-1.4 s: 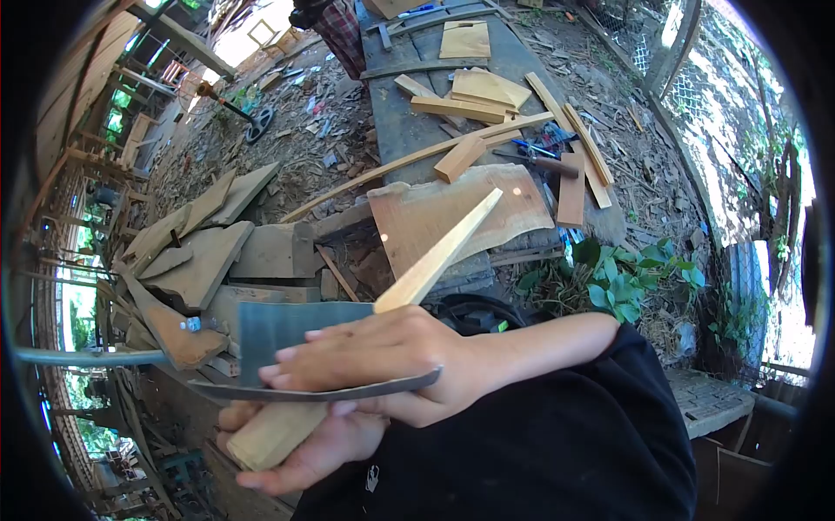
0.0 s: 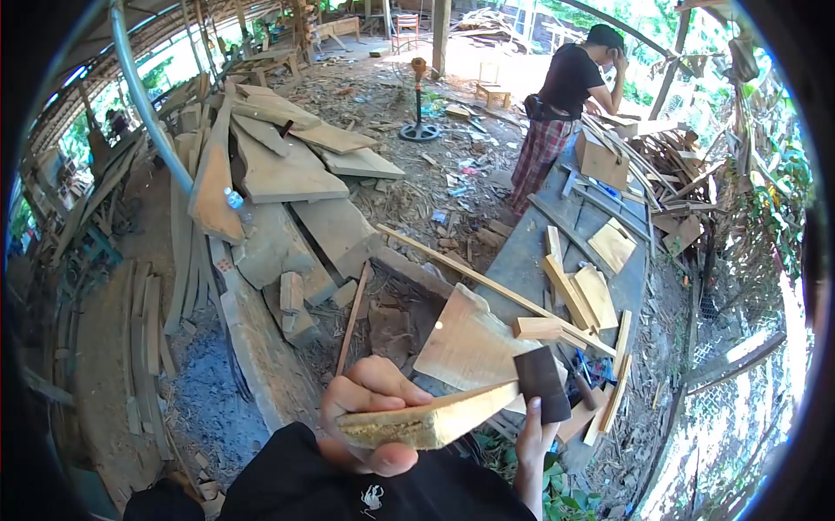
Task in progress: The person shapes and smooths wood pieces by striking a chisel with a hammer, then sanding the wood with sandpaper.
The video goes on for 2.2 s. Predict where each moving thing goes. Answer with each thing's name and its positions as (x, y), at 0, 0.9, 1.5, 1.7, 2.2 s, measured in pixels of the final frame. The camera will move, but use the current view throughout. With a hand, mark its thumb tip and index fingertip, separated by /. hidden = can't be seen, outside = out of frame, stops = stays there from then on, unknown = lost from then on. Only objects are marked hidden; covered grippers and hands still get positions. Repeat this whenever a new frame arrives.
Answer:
long pale wooden stick: (450, 415) (418, 394) (463, 415) (480, 415) (507, 405)
dark folded sandpaper sheet: (541, 384) (538, 352) (552, 368) (551, 376) (546, 396)
left hand: (395, 476)/(392, 403) (313, 408)/(326, 393) (381, 475)/(380, 405) (397, 482)/(396, 406) (424, 491)/(427, 403)
right hand: (533, 400)/(536, 383) (535, 359)/(536, 357) (549, 372)/(558, 369) (547, 384)/(554, 373) (534, 410)/(530, 384)

